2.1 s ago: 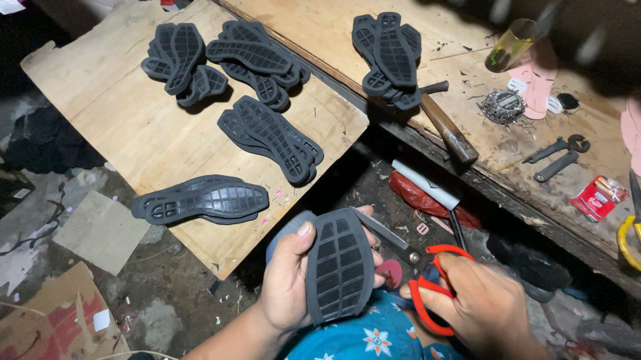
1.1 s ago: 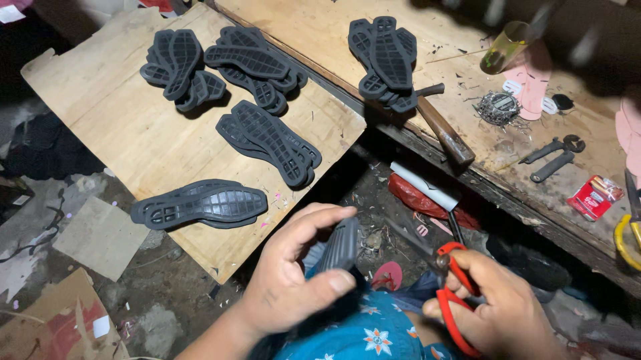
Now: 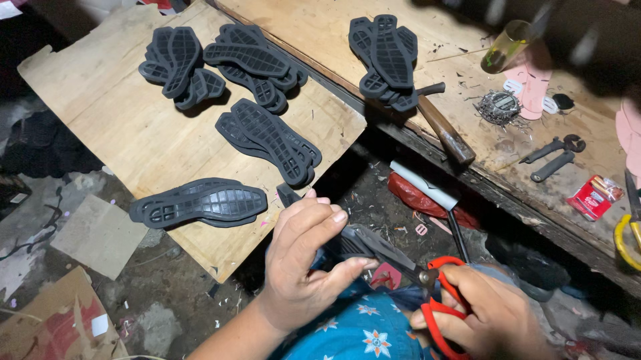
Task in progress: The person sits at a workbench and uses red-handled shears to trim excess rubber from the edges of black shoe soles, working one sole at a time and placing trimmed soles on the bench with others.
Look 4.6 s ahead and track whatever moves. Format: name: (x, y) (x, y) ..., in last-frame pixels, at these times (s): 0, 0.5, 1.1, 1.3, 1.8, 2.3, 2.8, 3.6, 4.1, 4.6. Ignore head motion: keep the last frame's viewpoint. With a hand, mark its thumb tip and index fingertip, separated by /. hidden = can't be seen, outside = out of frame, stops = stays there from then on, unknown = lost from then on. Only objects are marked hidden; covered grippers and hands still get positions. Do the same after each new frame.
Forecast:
red-handled shears: (424, 277) (432, 279) (437, 280) (441, 280) (448, 282) (449, 281) (422, 253) (439, 248) (447, 256) (452, 264)
black rubber shoe sole: (335, 243) (340, 241) (340, 242) (336, 237) (331, 236) (331, 234) (342, 255) (341, 261) (338, 271) (361, 256)
left hand: (370, 263)/(341, 217) (363, 257)/(344, 217) (361, 258)/(347, 218) (358, 256)/(350, 220) (355, 255)/(352, 228) (355, 254)/(351, 225) (302, 215)/(345, 200) (319, 219)/(352, 233) (328, 230)/(349, 250) (352, 245)/(363, 233)
right hand: (420, 326)/(442, 289) (426, 326)/(450, 287) (444, 331)/(459, 290) (452, 328)/(466, 285) (468, 332)/(472, 285) (469, 331)/(474, 290) (424, 291)/(452, 251) (449, 286)/(477, 244) (473, 301)/(487, 243) (441, 295)/(442, 263)

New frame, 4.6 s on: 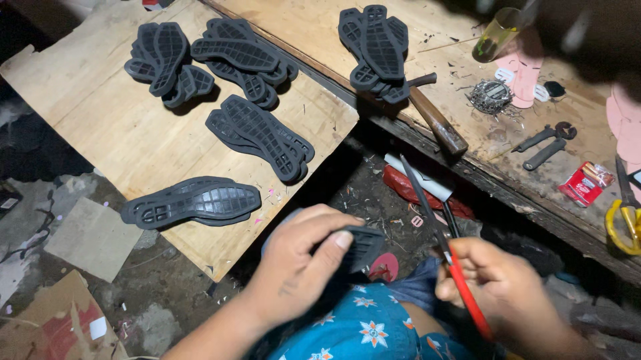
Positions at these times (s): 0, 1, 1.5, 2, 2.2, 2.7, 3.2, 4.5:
red-handled shears: (447, 255) (426, 251) (418, 264) (415, 270) (413, 269) (412, 266) stops
black rubber shoe sole: (356, 250) (298, 203) (279, 204) (269, 199) (274, 200) (273, 200) (282, 203) (291, 214)
left hand: (346, 239)/(357, 227) (303, 210)/(313, 189) (278, 207)/(279, 189) (284, 215)/(285, 195) (289, 210)/(290, 197) (289, 210)/(294, 196) (295, 214)/(300, 198) (319, 232)/(320, 218)
right hand: (436, 286)/(437, 254) (413, 295)/(411, 240) (427, 306)/(441, 258) (430, 308)/(438, 263) (422, 317)/(434, 267) (421, 314)/(431, 272) (413, 314)/(434, 282) (408, 310)/(431, 266)

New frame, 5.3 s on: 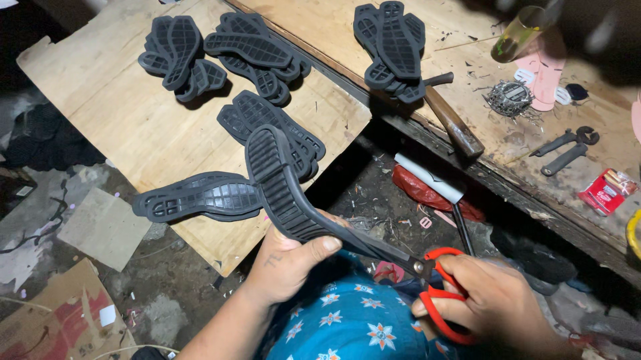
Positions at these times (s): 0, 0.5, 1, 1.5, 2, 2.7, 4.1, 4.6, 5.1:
red-handled shears: (419, 267) (412, 270) (408, 273) (399, 289) (394, 283) (397, 280) (416, 259) (412, 265) (422, 269)
black rubber shoe sole: (301, 214) (299, 208) (298, 238) (319, 214) (317, 213) (320, 212) (351, 247) (359, 251) (352, 245)
left hand: (339, 241)/(344, 227) (309, 229)/(309, 211) (320, 240)/(308, 222) (328, 228)/(333, 215) (329, 225)/(334, 214) (316, 217)/(332, 210) (325, 236)/(332, 220) (334, 243)/(339, 228) (337, 246)/(339, 227)
right hand: (417, 314)/(436, 272) (410, 323)/(426, 282) (416, 327)/(438, 294) (413, 333)/(402, 315) (407, 329)/(393, 302) (403, 323)/(387, 294) (405, 302)/(422, 257) (408, 299)/(430, 265) (414, 317)/(430, 277)

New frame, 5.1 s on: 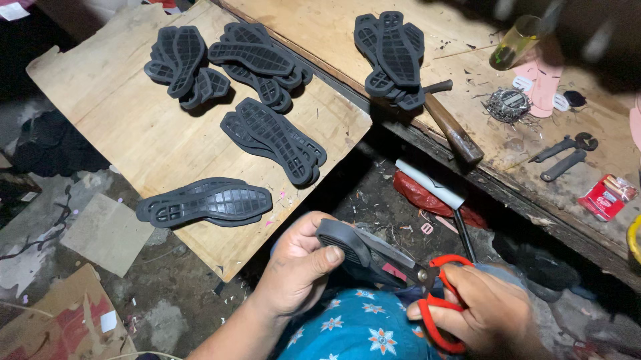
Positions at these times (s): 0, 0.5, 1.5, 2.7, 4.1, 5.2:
red-handled shears: (423, 275) (428, 284) (436, 265) (399, 275) (445, 228) (428, 267)
black rubber shoe sole: (353, 250) (347, 258) (340, 264) (356, 275) (376, 242) (292, 221)
left hand: (338, 251)/(339, 232) (336, 262)/(341, 245) (300, 226)/(313, 198) (311, 234)/(317, 210) (370, 297)/(383, 289) (304, 267)/(294, 178)
right hand: (415, 323)/(431, 282) (424, 326)/(449, 308) (425, 308)/(440, 263) (396, 310)/(422, 283) (426, 287)/(420, 250) (430, 315)/(455, 263)

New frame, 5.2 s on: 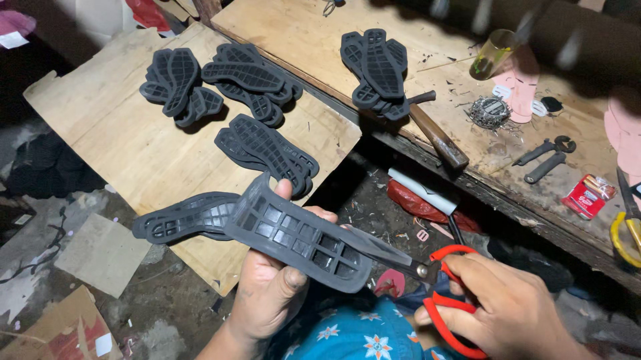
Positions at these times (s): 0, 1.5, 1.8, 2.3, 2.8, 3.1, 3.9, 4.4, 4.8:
red-handled shears: (422, 271) (419, 275) (419, 276) (420, 273) (419, 274) (417, 272) (419, 271) (431, 269) (458, 233)
black rubber shoe sole: (285, 230) (306, 241) (305, 240) (312, 243) (320, 245) (324, 248) (326, 250) (335, 252) (395, 258)
left hand: (298, 274)/(286, 188) (309, 279)/(309, 199) (308, 277)/(310, 201) (321, 282)/(315, 207) (330, 288)/(326, 211) (333, 292)/(330, 215) (344, 299)/(337, 221) (351, 295)/(342, 224) (387, 331)/(387, 316)
right hand: (425, 320)/(447, 266) (425, 328)/(445, 281) (423, 326)/(444, 278) (426, 327)/(444, 281) (431, 328)/(448, 284) (422, 324)/(445, 276) (428, 315)/(448, 269) (423, 314)/(441, 285) (424, 269)/(437, 235)

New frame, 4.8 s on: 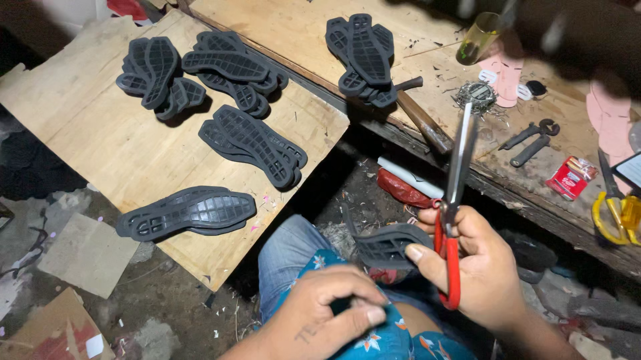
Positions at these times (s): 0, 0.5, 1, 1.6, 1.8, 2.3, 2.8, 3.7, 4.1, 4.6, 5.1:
red-handled shears: (447, 218) (414, 231) (402, 250) (402, 250) (401, 251) (403, 252) (405, 248) (412, 248) (415, 256) (416, 257) (426, 255)
black rubber shoe sole: (386, 246) (336, 239) (338, 246) (343, 242) (343, 240) (347, 241) (358, 245) (337, 268) (320, 279) (320, 287) (319, 294)
left hand: (379, 318)/(379, 303) (317, 223)/(314, 201) (304, 239)/(316, 196) (299, 245)/(326, 190) (299, 239)/(331, 187) (315, 246)/(326, 185) (327, 249)/(339, 193) (308, 244)/(352, 209) (293, 232)/(350, 224) (298, 238)/(355, 247) (306, 245)/(356, 252)
right hand: (415, 255)/(427, 221) (397, 282)/(422, 227) (408, 290)/(424, 248) (403, 290)/(422, 248) (409, 287)/(424, 249) (405, 295)/(425, 260) (404, 287)/(428, 254) (418, 287)/(439, 249) (417, 295)/(439, 255) (422, 294)/(443, 256) (427, 299)/(443, 264)

